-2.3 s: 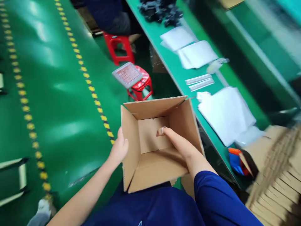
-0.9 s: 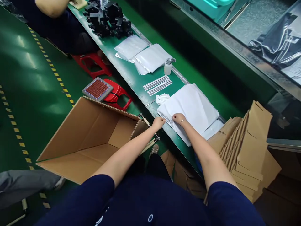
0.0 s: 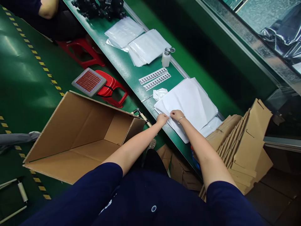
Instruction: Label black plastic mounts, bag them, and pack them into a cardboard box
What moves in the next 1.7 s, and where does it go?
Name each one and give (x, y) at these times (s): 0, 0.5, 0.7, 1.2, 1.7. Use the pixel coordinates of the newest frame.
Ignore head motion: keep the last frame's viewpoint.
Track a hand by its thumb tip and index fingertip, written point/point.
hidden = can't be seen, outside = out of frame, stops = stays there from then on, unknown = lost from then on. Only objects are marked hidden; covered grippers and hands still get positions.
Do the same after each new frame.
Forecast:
left hand: (169, 116)/(168, 118) (170, 118)/(168, 120) (170, 117)/(169, 119) (169, 117)/(168, 118) (165, 115)/(164, 112)
right hand: (171, 115)/(171, 116) (171, 116)/(170, 116) (171, 116)/(171, 116) (169, 115)/(171, 117) (180, 114)/(179, 115)

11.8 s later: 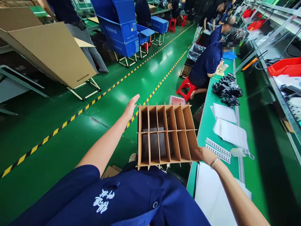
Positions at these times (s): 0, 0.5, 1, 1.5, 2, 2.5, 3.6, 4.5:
cardboard grid divider: (166, 135) (162, 134) (163, 134) (162, 134) (162, 136) (160, 137) (159, 138) (158, 139)
left hand: (137, 99)/(141, 97) (144, 106)/(144, 108) (146, 111)/(148, 107) (156, 122)/(156, 114) (160, 129)/(158, 121) (158, 131)/(157, 124) (157, 134)/(156, 128) (156, 137)/(155, 132)
right hand: (195, 148)/(196, 154) (194, 149)/(197, 156) (188, 138)/(189, 138) (170, 129)/(176, 123) (169, 130)/(173, 123) unknown

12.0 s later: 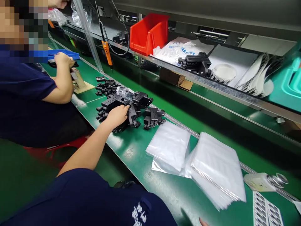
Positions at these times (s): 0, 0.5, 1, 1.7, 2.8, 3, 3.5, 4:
black plastic mount: (129, 112) (154, 131) (179, 165) (182, 174) (188, 176) (191, 182) (183, 178) (183, 175)
left hand: (125, 116)/(128, 107) (157, 133)/(156, 123) unknown

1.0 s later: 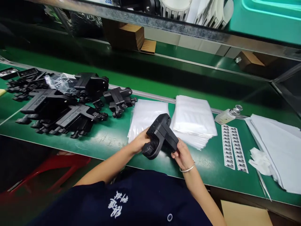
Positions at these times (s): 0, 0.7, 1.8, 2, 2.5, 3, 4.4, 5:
black plastic mount: (161, 135) (166, 141) (171, 140) (174, 144) (166, 145) (166, 142) (169, 140) (169, 138)
right hand: (177, 142)/(170, 140) (187, 142)/(182, 143) (181, 150)/(184, 139) (181, 152)/(187, 140) (183, 154)/(182, 143) (187, 143)/(182, 145) (184, 144)/(183, 141) (187, 146)/(181, 140)

